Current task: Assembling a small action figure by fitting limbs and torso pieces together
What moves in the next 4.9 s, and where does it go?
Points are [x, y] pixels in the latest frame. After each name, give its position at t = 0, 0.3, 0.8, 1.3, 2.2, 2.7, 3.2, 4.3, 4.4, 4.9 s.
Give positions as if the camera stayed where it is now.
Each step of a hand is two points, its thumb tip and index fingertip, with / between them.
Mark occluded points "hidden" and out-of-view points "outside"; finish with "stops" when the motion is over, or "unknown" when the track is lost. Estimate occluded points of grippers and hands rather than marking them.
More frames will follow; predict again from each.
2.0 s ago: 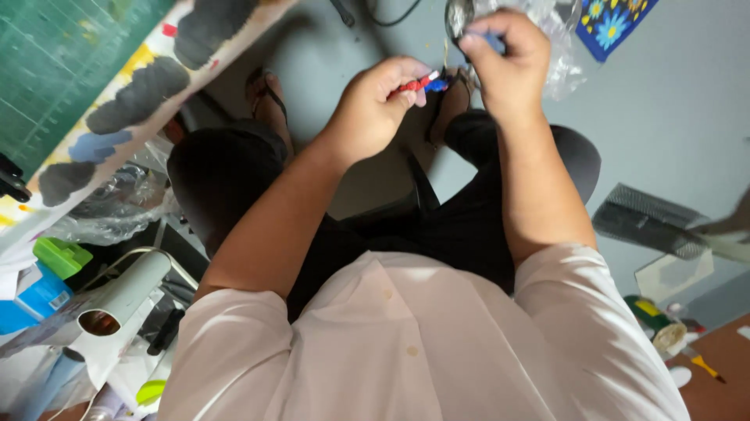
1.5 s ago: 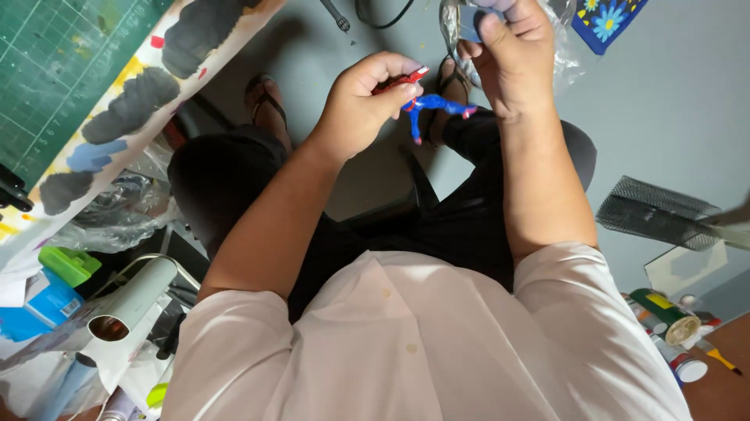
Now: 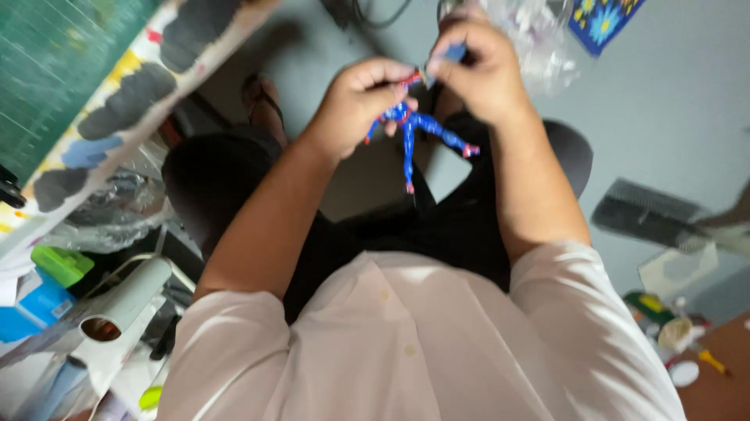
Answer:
red and blue Spider-Man action figure: [401, 112] [399, 104] [385, 63] [394, 59] [391, 54] [401, 57] [398, 60] stops
small blue-grey sanding sponge: [448, 60] [446, 59] [448, 56] [425, 79] [419, 103] [427, 73] [431, 72] [414, 83] [420, 75] [418, 81]
left hand: [407, 90]/[414, 77] [404, 84]/[411, 74] [387, 81]/[390, 28] [382, 46]/[381, 23] [376, 48]/[406, 30] [390, 64]/[407, 85] [385, 57]/[408, 77] [369, 62]/[408, 96] [377, 65]/[411, 98] [375, 63]/[406, 94]
right hand: [426, 62]/[436, 59] [425, 64]/[435, 57] [431, 58]/[443, 52] [416, 76]/[426, 71] [410, 106]/[417, 97] [408, 72]/[416, 68] [412, 65]/[423, 69] [398, 78]/[407, 79] [402, 69]/[412, 69] [400, 75]/[409, 76]

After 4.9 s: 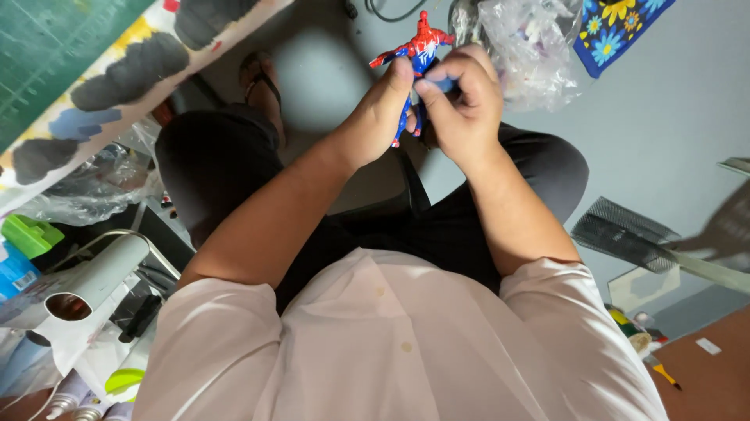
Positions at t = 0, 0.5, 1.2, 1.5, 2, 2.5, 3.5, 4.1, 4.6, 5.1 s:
red and blue Spider-Man action figure: [421, 60] [425, 62] [427, 58] [431, 68] [441, 82] [437, 91] [428, 82] [425, 74] [435, 79] [433, 76]
small blue-grey sanding sponge: [441, 85] [458, 79] [456, 77] [525, 49] [524, 57] [478, 72] [471, 60] [465, 50] [451, 66] [462, 56]
left hand: [402, 62]/[425, 97] [415, 62]/[435, 90] [419, 61]/[434, 80] [433, 93]/[452, 65] [437, 107]/[440, 100] [436, 113]/[452, 80] [429, 103]/[438, 85] [428, 97]/[439, 74] [425, 102]/[432, 103] [427, 97]/[421, 80]
right hand: [422, 77]/[432, 79] [438, 73]/[449, 76] [436, 67]/[445, 73] [507, 38]/[518, 41] [502, 48]/[517, 47] [458, 63]/[472, 64] [451, 49]/[459, 55] [450, 41]/[462, 45] [451, 42]/[459, 55] [465, 39]/[469, 46]

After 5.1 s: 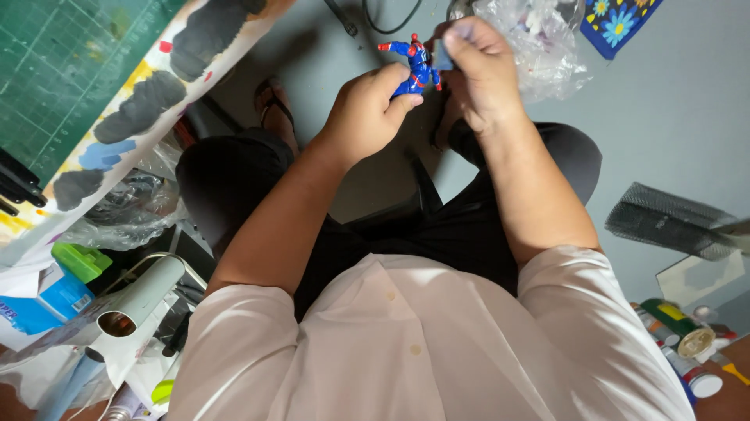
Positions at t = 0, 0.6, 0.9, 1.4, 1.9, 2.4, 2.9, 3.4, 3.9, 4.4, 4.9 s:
red and blue Spider-Man action figure: [418, 76] [409, 69] [418, 80] [410, 79] [410, 60] [418, 71] [409, 83] [411, 82] [401, 79] [397, 87] [400, 78]
small blue-grey sanding sponge: [443, 53] [442, 66] [449, 55] [443, 65] [489, 47] [464, 64] [425, 79] [427, 74] [411, 71] [410, 86] [414, 73]
left hand: [414, 96]/[407, 81] [420, 97]/[408, 92] [418, 104]/[415, 90] [415, 102]/[405, 96] [405, 91]/[409, 91] [411, 99]/[408, 96] [414, 113]/[396, 104] [414, 102]/[400, 98] [402, 85]/[399, 99] [399, 88]/[401, 103] [404, 84]/[393, 99]
right hand: [444, 36]/[449, 42] [426, 52]/[435, 59] [433, 41]/[441, 51] [425, 51]/[433, 59] [486, 27]/[500, 37] [458, 60]/[462, 53] [422, 71]/[424, 40] [428, 61]/[443, 40] [416, 87]/[399, 57] [420, 104]/[403, 83] [417, 86]/[401, 59]

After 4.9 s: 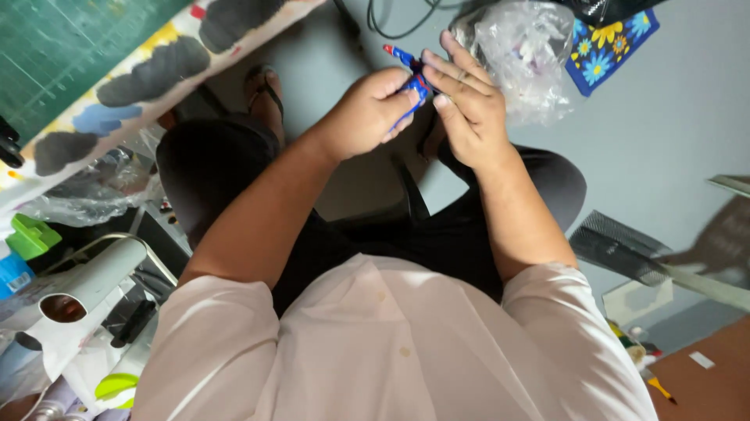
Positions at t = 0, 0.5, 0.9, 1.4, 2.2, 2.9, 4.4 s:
red and blue Spider-Man action figure: [417, 87] [420, 89] [418, 89] [416, 80] [413, 77] [409, 75] [408, 71]
small blue-grey sanding sponge: [436, 84] [435, 78] [432, 79] [430, 75] [430, 74] [424, 74] [428, 62]
left hand: [420, 93]/[408, 106] [420, 97]/[409, 108] [421, 97]/[409, 107] [416, 89]/[406, 101] [414, 84]/[403, 101] [414, 91]/[400, 102] [415, 82]/[413, 92]

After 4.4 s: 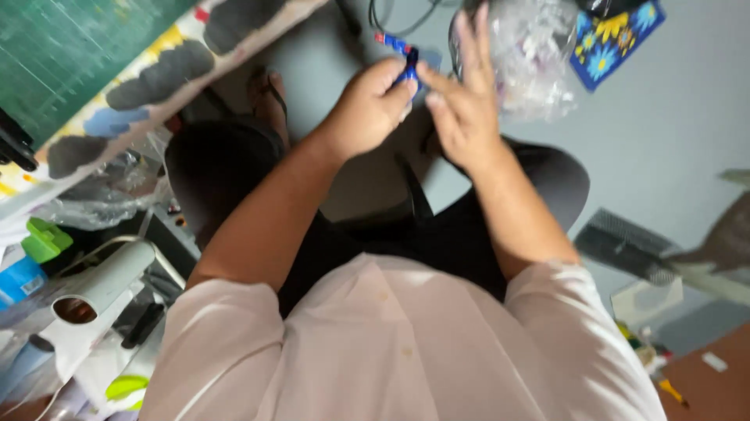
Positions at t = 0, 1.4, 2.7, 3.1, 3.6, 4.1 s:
red and blue Spider-Man action figure: [409, 70] [439, 79] [423, 74] [423, 78] [424, 83] [422, 68]
small blue-grey sanding sponge: [429, 61] [499, 64] [502, 68] [462, 85] [447, 84] [450, 77]
left hand: [416, 82]/[414, 91] [434, 105]/[425, 107] [433, 94]/[441, 86] [438, 101]/[426, 73] [424, 97]/[432, 76] [424, 94]/[428, 70]
right hand: [432, 98]/[413, 68] [521, 78]/[502, 48] [510, 93]/[507, 57] [457, 98]/[457, 67] [445, 95]/[442, 68] [444, 90]/[443, 59]

